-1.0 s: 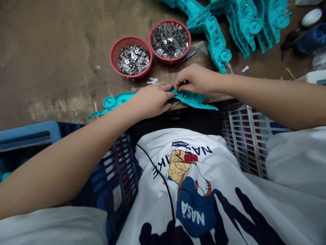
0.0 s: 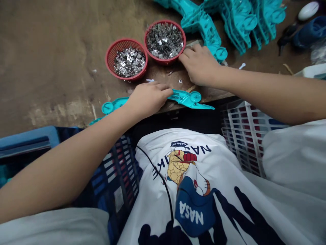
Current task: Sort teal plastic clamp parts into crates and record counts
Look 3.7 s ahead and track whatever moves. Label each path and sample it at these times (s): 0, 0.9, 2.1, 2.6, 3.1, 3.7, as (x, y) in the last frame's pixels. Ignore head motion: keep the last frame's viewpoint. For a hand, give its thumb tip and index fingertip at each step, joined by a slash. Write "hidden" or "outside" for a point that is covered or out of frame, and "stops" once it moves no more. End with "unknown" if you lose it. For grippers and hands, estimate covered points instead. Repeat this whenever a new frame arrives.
teal plastic clamp part: (153, 99) (157, 95) (159, 93) (163, 91) (162, 96) (160, 94)
small screwdriver: (178, 66) (181, 88) (188, 63) (190, 56) (193, 61) (198, 68)
right hand: (186, 67)/(183, 63) (186, 90)/(185, 91) (177, 80)/(175, 76) (182, 75)/(178, 71) unknown

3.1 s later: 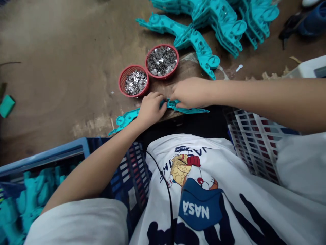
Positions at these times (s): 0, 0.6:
small screwdriver: (174, 82) (175, 90)
left hand: (166, 104)/(168, 103) (163, 98)/(163, 98)

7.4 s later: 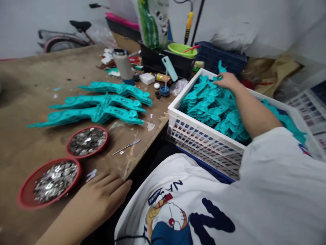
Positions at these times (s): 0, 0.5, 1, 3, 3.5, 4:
teal plastic clamp part: hidden hidden (103, 150) hidden (111, 161) (111, 161)
teal plastic clamp part: hidden hidden hidden (235, 105) (238, 97) (169, 94)
left hand: (123, 190)/(129, 187) (104, 171)/(110, 155) unknown

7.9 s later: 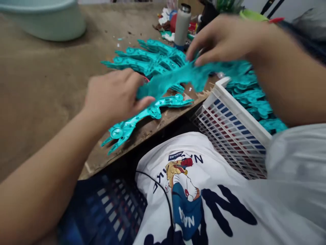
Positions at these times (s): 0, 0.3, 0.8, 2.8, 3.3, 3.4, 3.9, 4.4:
teal plastic clamp part: (194, 73) (151, 110) (151, 108) (146, 115) stops
left hand: (152, 96)/(136, 83) (143, 121)/(135, 112) (137, 117)/(135, 110) unknown

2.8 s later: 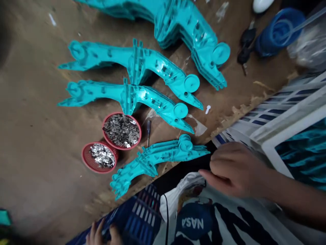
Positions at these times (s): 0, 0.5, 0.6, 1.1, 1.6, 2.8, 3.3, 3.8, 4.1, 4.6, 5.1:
right hand: (200, 170)/(227, 178) (211, 165)/(238, 175) (208, 176)/(231, 183) outside outside unknown

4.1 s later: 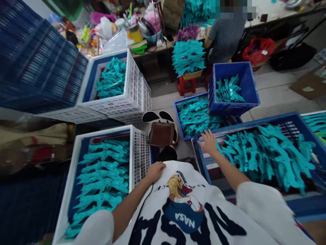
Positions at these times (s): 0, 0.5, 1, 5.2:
left hand: (162, 168)/(165, 168) (147, 166)/(151, 166) (156, 134)/(158, 135) (147, 81)/(148, 83)
right hand: (198, 143)/(201, 137) (195, 139)/(195, 133) (194, 139)/(195, 133) (211, 94)/(213, 97)

